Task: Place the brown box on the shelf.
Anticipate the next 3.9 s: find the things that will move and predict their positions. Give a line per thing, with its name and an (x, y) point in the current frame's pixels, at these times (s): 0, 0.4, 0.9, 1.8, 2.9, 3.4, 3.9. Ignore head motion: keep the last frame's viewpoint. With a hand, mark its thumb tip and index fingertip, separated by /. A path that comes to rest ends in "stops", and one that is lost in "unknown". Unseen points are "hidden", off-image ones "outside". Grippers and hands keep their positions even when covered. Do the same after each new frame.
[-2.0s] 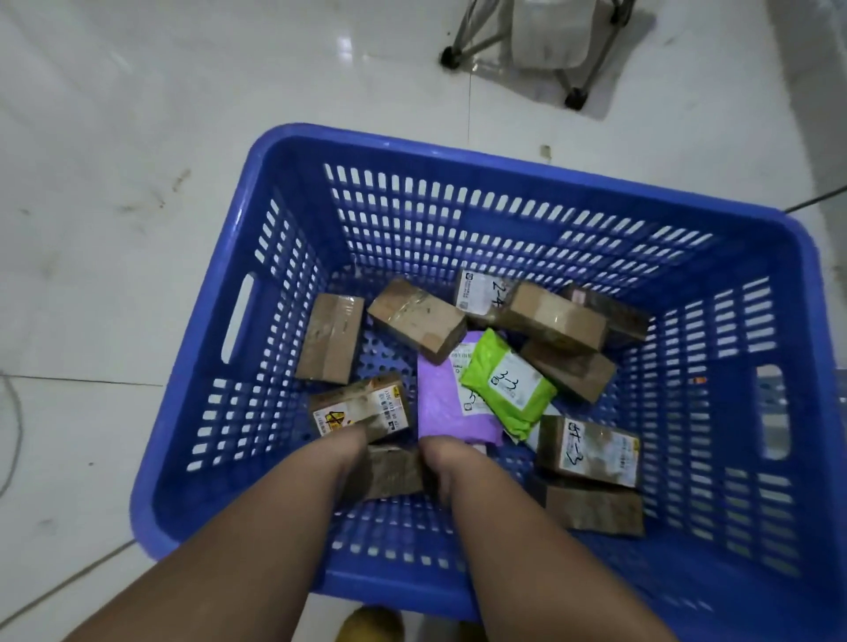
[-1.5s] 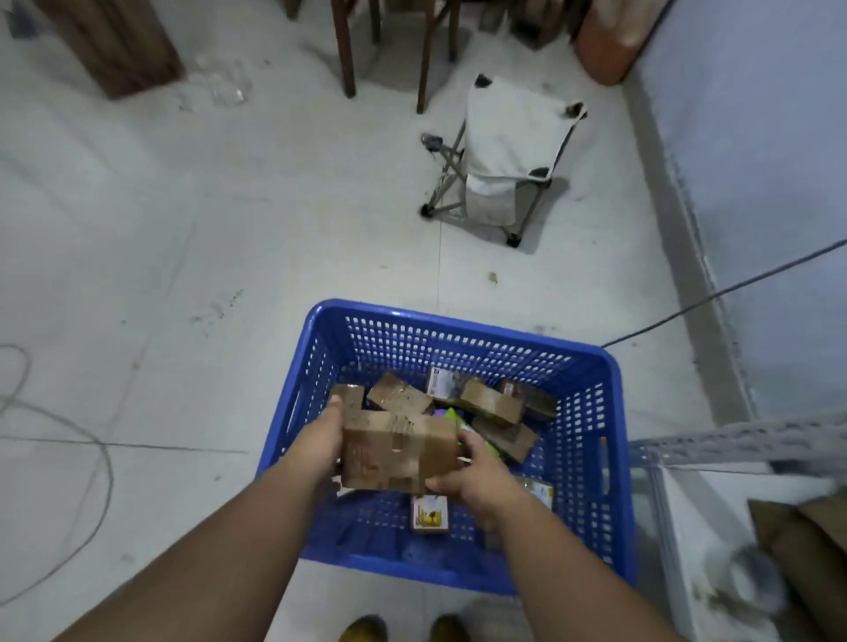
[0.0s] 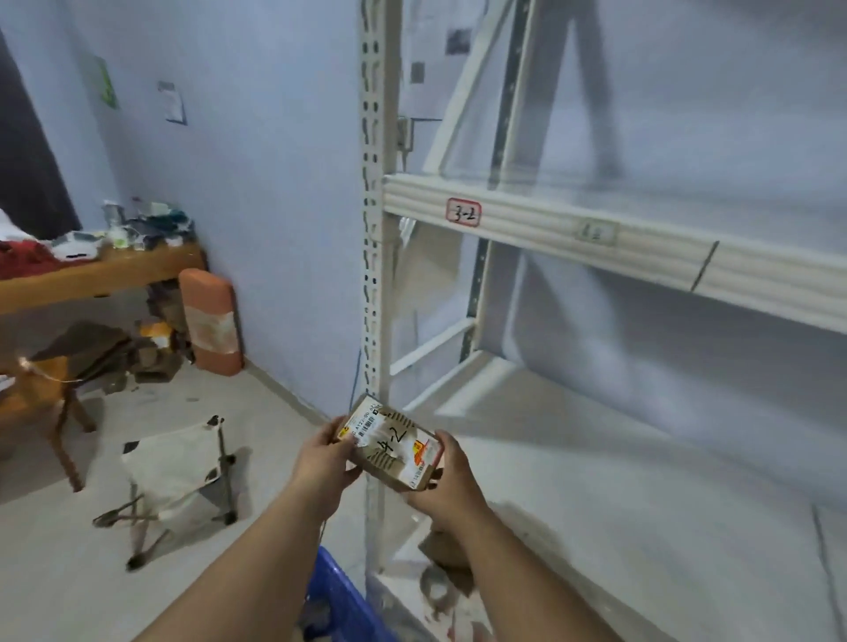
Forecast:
brown box marked 4-2: (390, 443) (492, 415) (462, 406) (454, 418) stops
left hand: (351, 440)/(353, 422) (461, 402)/(463, 383) (448, 364)/(458, 362) (419, 352)/(425, 346) outside outside outside
right hand: (395, 498)/(424, 436) (490, 469)/(520, 427) (466, 433)/(473, 438) (511, 373)/(522, 364) (178, 579)/(190, 591) outside outside

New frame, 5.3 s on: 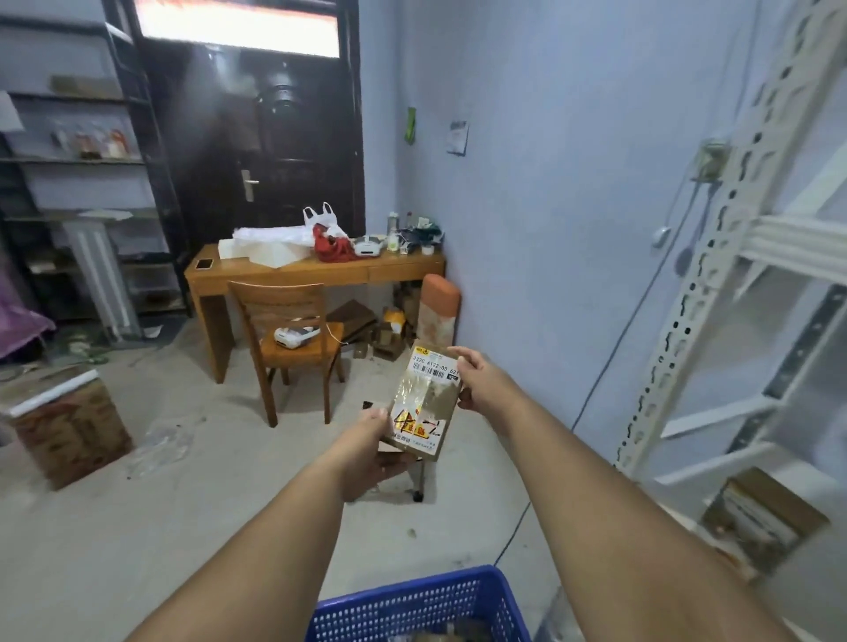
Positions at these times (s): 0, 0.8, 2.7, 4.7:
brown box marked 4-2 with yellow sticker: (423, 401) outside hidden hidden
brown box marked 2-3: outside outside outside (399, 478)
left hand: (390, 415)/(409, 422) outside (328, 500)/(324, 510) (382, 467)/(377, 462)
right hand: (458, 360)/(443, 354) outside (420, 474)/(420, 468) (415, 501)/(414, 471)

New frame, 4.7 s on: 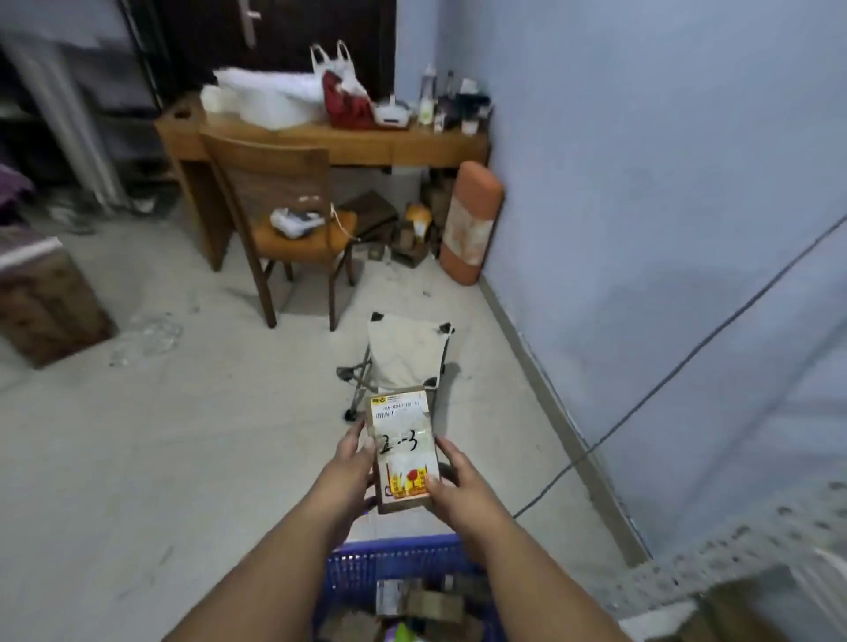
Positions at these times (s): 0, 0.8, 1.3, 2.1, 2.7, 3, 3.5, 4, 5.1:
brown box marked 2-3: (402, 447) (762, 123) hidden hidden hidden hidden hidden hidden hidden
left hand: (377, 431)/(371, 416) (598, 72)/(587, 110) unknown
right hand: (424, 488)/(426, 440) (623, 316)/(773, 139) unknown

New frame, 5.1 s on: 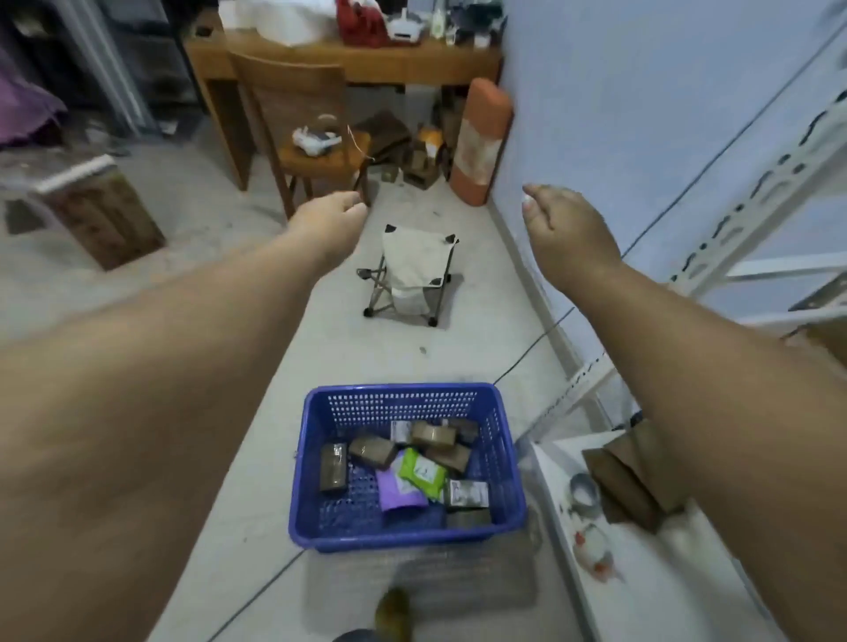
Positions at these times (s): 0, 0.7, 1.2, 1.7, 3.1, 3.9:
brown box marked 4-3: (466, 494) (466, 494) (458, 492) (450, 491) (373, 141) (720, 255)
left hand: (362, 204)/(362, 202) (420, 465)/(426, 477) unknown
right hand: (529, 201)/(526, 190) (481, 465)/(483, 476) unknown

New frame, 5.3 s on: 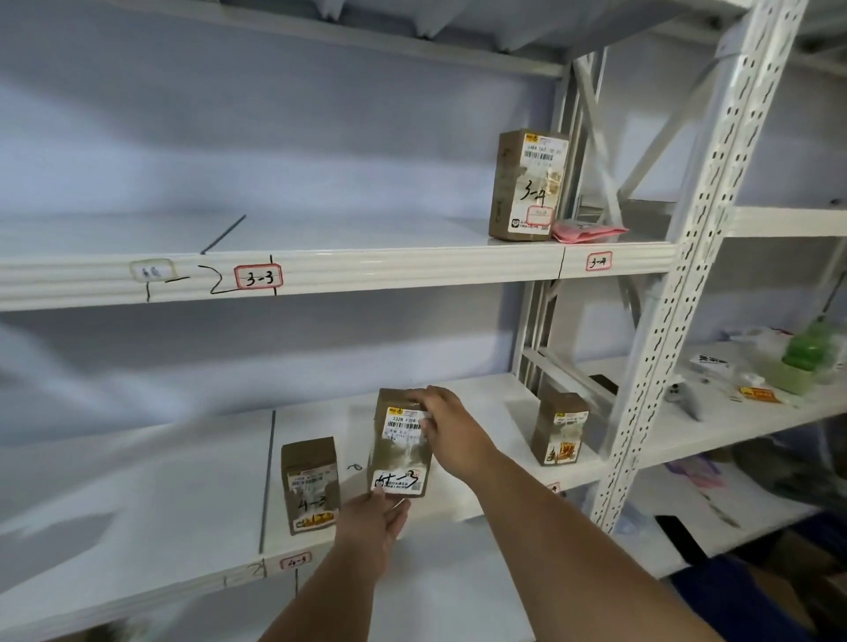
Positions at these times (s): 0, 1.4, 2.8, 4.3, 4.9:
brown box marked 4-3: (401, 443) (370, 464) hidden hidden hidden
left hand: (382, 494)/(396, 492) (376, 496)/(379, 499) unknown
right hand: (429, 419)/(407, 393) (394, 455)/(380, 442) unknown

